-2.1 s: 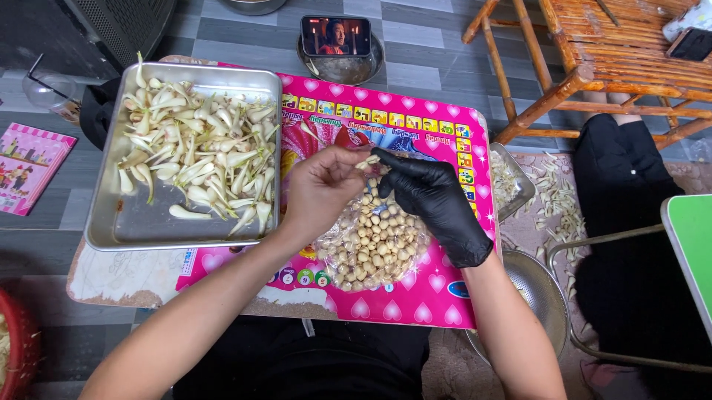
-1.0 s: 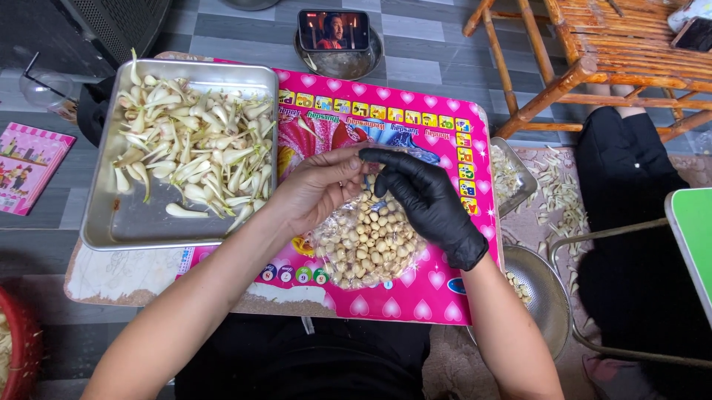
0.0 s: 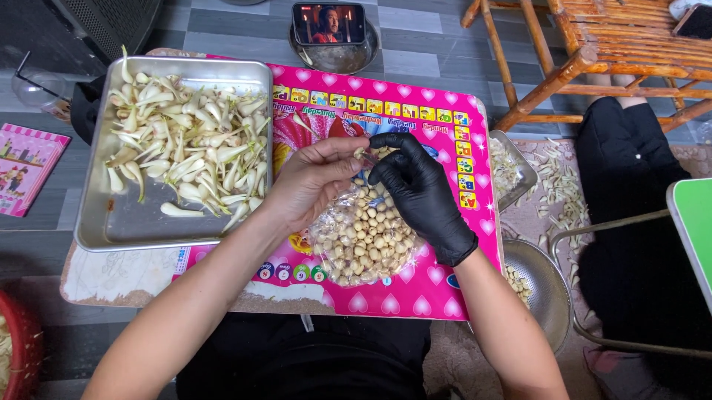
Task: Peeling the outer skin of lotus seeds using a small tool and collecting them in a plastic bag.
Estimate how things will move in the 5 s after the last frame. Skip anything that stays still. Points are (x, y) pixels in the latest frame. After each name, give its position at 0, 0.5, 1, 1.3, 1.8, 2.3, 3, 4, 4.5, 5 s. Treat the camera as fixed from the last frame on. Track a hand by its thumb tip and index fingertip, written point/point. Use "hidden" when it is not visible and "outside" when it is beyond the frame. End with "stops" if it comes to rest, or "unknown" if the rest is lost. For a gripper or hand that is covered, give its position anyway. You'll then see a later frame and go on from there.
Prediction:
small knife with yellow handle: hidden hidden hidden hidden (388, 158) hidden hidden hidden (381, 167) (377, 168)
small handful of lotus seeds: (359, 153) (359, 152) (328, 166) (327, 168) (341, 160) (356, 152) (356, 150) (346, 155) (334, 160) (334, 162)
left hand: (361, 166)/(367, 136) (362, 164)/(364, 138) (331, 147)/(342, 131) (339, 149)/(353, 137) (358, 190)/(357, 187) (354, 155)/(364, 137) (352, 151)/(362, 139) (360, 162)/(360, 145) (364, 162)/(366, 144) (363, 172)/(370, 146)

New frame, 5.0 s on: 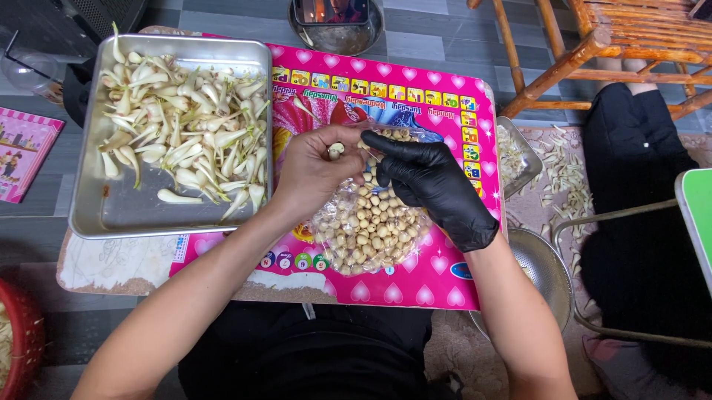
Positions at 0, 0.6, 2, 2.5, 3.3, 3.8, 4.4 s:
small knife with yellow handle: (382, 158) (422, 200) (377, 142) (377, 149) (373, 152) (385, 140) (388, 143)
small handful of lotus seeds: (336, 150) (354, 157) (361, 136) (365, 139) (364, 139) (350, 133) hidden
left hand: (366, 161)/(374, 133) (358, 142)/(372, 140) (356, 134)/(363, 121) (356, 140)/(365, 130) (358, 138)/(366, 123) (344, 125)/(355, 115) (311, 119)/(335, 101)
right hand: (387, 160)/(376, 134) (393, 155)/(378, 129) (383, 144)/(375, 117) (377, 150)/(374, 113) (377, 152)/(374, 115) (385, 147)/(379, 115) (382, 146)/(373, 125)

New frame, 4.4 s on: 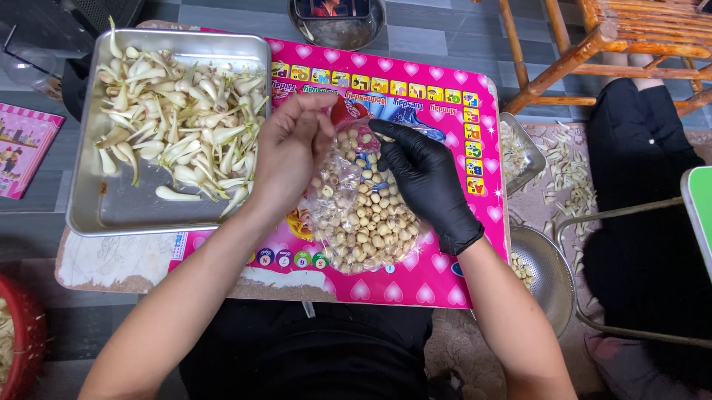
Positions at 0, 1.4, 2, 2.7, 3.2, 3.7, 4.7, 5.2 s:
small knife with yellow handle: (387, 140) (451, 215) (392, 159) (421, 145) hidden hidden (386, 289) (388, 292)
clear plastic bag of lotus seeds: (367, 206) (367, 206) (367, 206) (379, 198) (368, 181) (391, 174) (383, 180) (383, 180)
left hand: (310, 116)/(333, 97) (674, 310)/(623, 311) (298, 210)/(308, 204) (367, 189)/(367, 157) (293, 140)/(302, 127) (382, 175)/(415, 161) (367, 252)/(371, 234) (354, 247)/(358, 223)
right hand: (382, 143)/(373, 122) (370, 159)/(364, 141) (370, 156)/(372, 157) (407, 157)/(403, 147) (461, 123)/(466, 126) (524, 118)/(520, 103) (383, 276)/(377, 226) (379, 276)/(367, 230)

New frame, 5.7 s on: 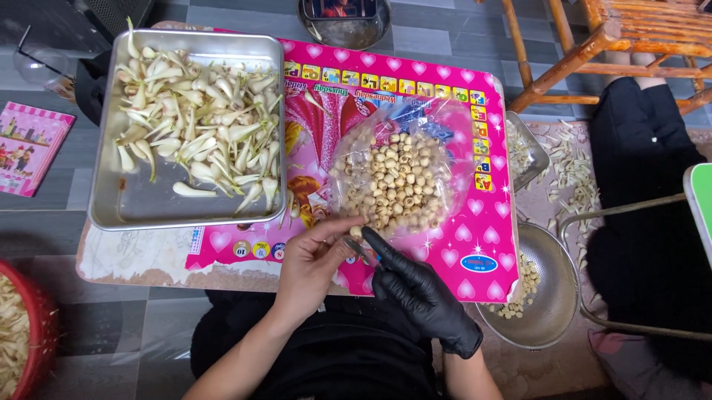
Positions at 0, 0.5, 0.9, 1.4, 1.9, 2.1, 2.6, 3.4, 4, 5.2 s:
small knife with yellow handle: (376, 263) (375, 256) (376, 253) (379, 252) (407, 273) (424, 262) (424, 263) (373, 263) (387, 266) (375, 255)
left hand: (355, 246)/(364, 220) (361, 248)/(364, 223) (356, 248)/(360, 225) (358, 245)/(362, 223) (348, 240)/(363, 214) (350, 224)/(364, 218) (380, 208)/(385, 198) (351, 254)/(350, 239) (354, 255)/(357, 240) (347, 232)/(350, 230)
right hand: (383, 280)/(369, 238) (386, 275)/(371, 236) (388, 270)/(369, 233) (388, 259)/(369, 233) (400, 253)/(383, 223) (427, 239)/(403, 206) (434, 241)/(405, 212) (383, 283)/(364, 241) (391, 270)/(370, 234) (386, 274)/(367, 237)

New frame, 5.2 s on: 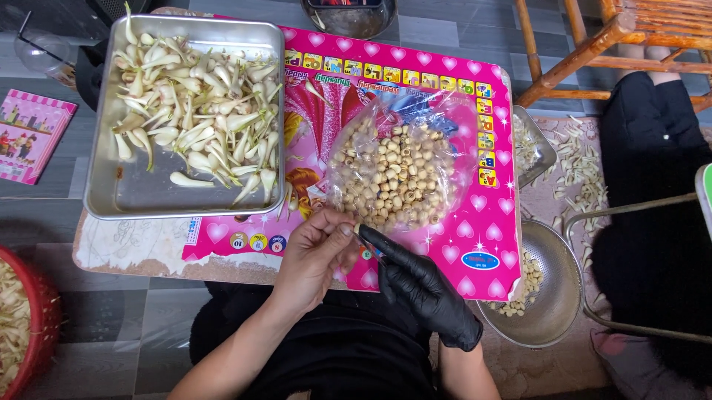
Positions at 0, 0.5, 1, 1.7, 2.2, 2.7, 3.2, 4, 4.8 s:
small knife with yellow handle: (376, 253) (377, 252) (365, 247) (358, 239) (355, 238) (359, 240) (358, 241) (438, 255) (412, 283)
small handful of lotus seeds: (354, 229) (335, 243) (340, 226) (333, 227) (333, 228) (331, 225) (325, 229) hidden hidden
left hand: (348, 229)/(351, 227) (336, 221)/(345, 219) (339, 236)/(349, 214) (338, 237)/(339, 216) (337, 235)/(338, 218) (329, 234)/(332, 218) (327, 236)/(327, 225) (363, 213)/(383, 202) (351, 232)/(355, 220)
right hand: (388, 272)/(369, 234) (387, 272)/(369, 233) (378, 278)/(357, 235) (378, 279)/(360, 236) (376, 277)/(361, 236) (378, 272)/(362, 229) (378, 279)/(362, 238) (450, 236)/(440, 194) (401, 268)/(385, 229)

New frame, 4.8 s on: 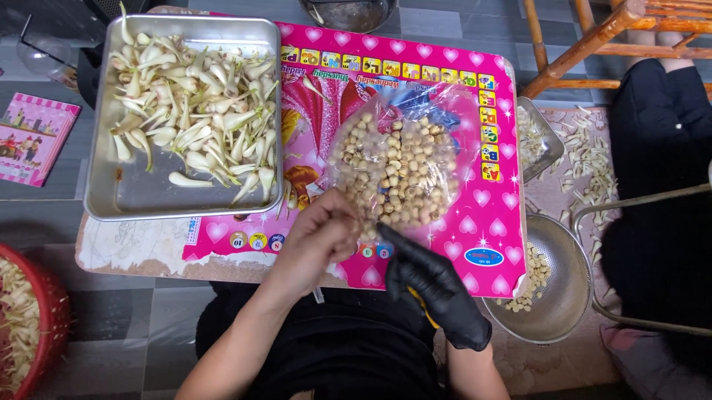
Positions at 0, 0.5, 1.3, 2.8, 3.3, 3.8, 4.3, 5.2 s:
small knife with yellow handle: (409, 284) (365, 258) (370, 250) (438, 251) (442, 253) (405, 270) (365, 245) (365, 245)
small handful of lotus seeds: hidden (327, 225) (326, 231) (343, 216) (345, 214) (347, 211) (333, 218) (329, 221)
left hand: (346, 234)/(349, 222) (319, 228)/(327, 217) (344, 232)/(347, 214) (353, 205)/(361, 197) (386, 188)/(393, 182) (341, 227)/(358, 199) (337, 224)/(342, 204) (341, 231)/(339, 206)
right hand: (397, 270)/(382, 230) (380, 277)/(357, 240) (384, 270)/(363, 233) (452, 231)/(438, 186) (457, 232)/(442, 187) (405, 254)/(388, 215) (382, 268)/(361, 230) (380, 268)/(360, 230)

